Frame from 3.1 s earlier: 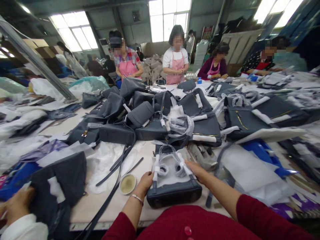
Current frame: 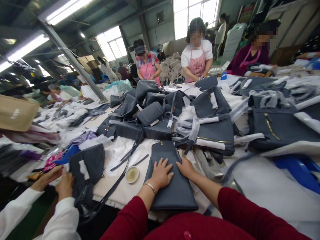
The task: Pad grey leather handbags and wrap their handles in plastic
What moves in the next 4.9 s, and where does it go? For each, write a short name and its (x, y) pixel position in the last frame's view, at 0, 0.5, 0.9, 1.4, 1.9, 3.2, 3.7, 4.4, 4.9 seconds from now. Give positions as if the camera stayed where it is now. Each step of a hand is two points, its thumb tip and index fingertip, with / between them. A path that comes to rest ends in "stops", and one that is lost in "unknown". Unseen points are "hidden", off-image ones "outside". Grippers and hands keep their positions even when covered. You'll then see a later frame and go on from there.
white foam padding sheet: (265, 183) (265, 183) (265, 183) (265, 183) (265, 183) (265, 183) (300, 210) (247, 160) (161, 156)
left hand: (171, 173)/(173, 165) (175, 173)/(171, 160) (172, 168)/(169, 157) stops
right hand: (177, 162)/(178, 160) (175, 171)/(173, 161) (181, 174)/(178, 167) (268, 201)/(262, 186) (283, 200)/(300, 200) outside outside (227, 160)/(224, 161) (151, 177)/(153, 176)

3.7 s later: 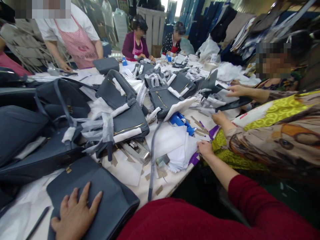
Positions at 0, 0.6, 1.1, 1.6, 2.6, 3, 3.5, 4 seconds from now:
white foam padding sheet: (184, 148) (149, 144) (59, 208) (65, 223) (67, 221) (71, 220) (71, 219) (63, 222)
right hand: (198, 142)/(196, 146) (138, 153)/(138, 154) outside (79, 229)/(81, 213) (72, 229)/(55, 225) (73, 212)/(67, 205) (66, 226)/(65, 206) outside/(55, 217)

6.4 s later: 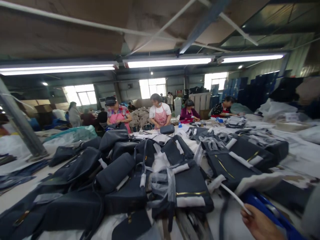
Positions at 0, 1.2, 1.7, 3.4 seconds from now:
grey leather flap backpack: (133, 228) (133, 228) outside outside
left hand: (149, 237)/(145, 221) outside outside outside
right hand: (243, 206)/(247, 208) outside (129, 239)/(129, 226) outside

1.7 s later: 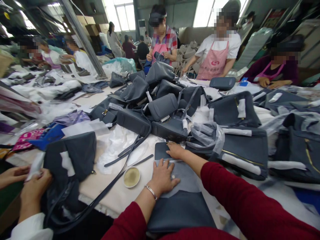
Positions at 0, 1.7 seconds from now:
grey leather flap backpack: (178, 192) (176, 199)
white foam padding sheet: (179, 177) (170, 194)
left hand: (181, 181)/(175, 164) (167, 194)/(156, 167)
right hand: (167, 152)/(167, 146) (177, 188)/(173, 185)

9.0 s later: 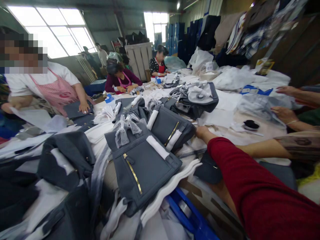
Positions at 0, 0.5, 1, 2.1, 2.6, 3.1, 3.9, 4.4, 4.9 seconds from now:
grey leather backpack with gold zipper: (67, 220) (67, 220) (67, 220) (67, 220) (67, 220) outside outside hidden hidden
bunch of white padding strips: hidden (206, 141) outside hidden hidden hidden hidden hidden hidden
right hand: (196, 134)/(195, 134) (202, 135)/(206, 136) outside unknown

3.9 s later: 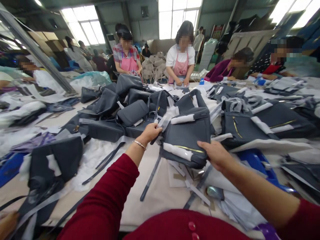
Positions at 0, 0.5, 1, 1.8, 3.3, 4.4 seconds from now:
grey leather backpack with gold zipper: (185, 139) (154, 184) (153, 180) (150, 179) (153, 181) (156, 183)
left hand: (162, 130)/(159, 132) (154, 158)/(154, 159) (153, 165)/(153, 159) (144, 159)/(147, 157) (139, 149)/(140, 148) (139, 158)/(139, 155)
right hand: (197, 144)/(195, 144) (172, 193)/(167, 194) (168, 138)/(167, 138) (152, 106)/(155, 108) (168, 133)/(170, 136) unknown

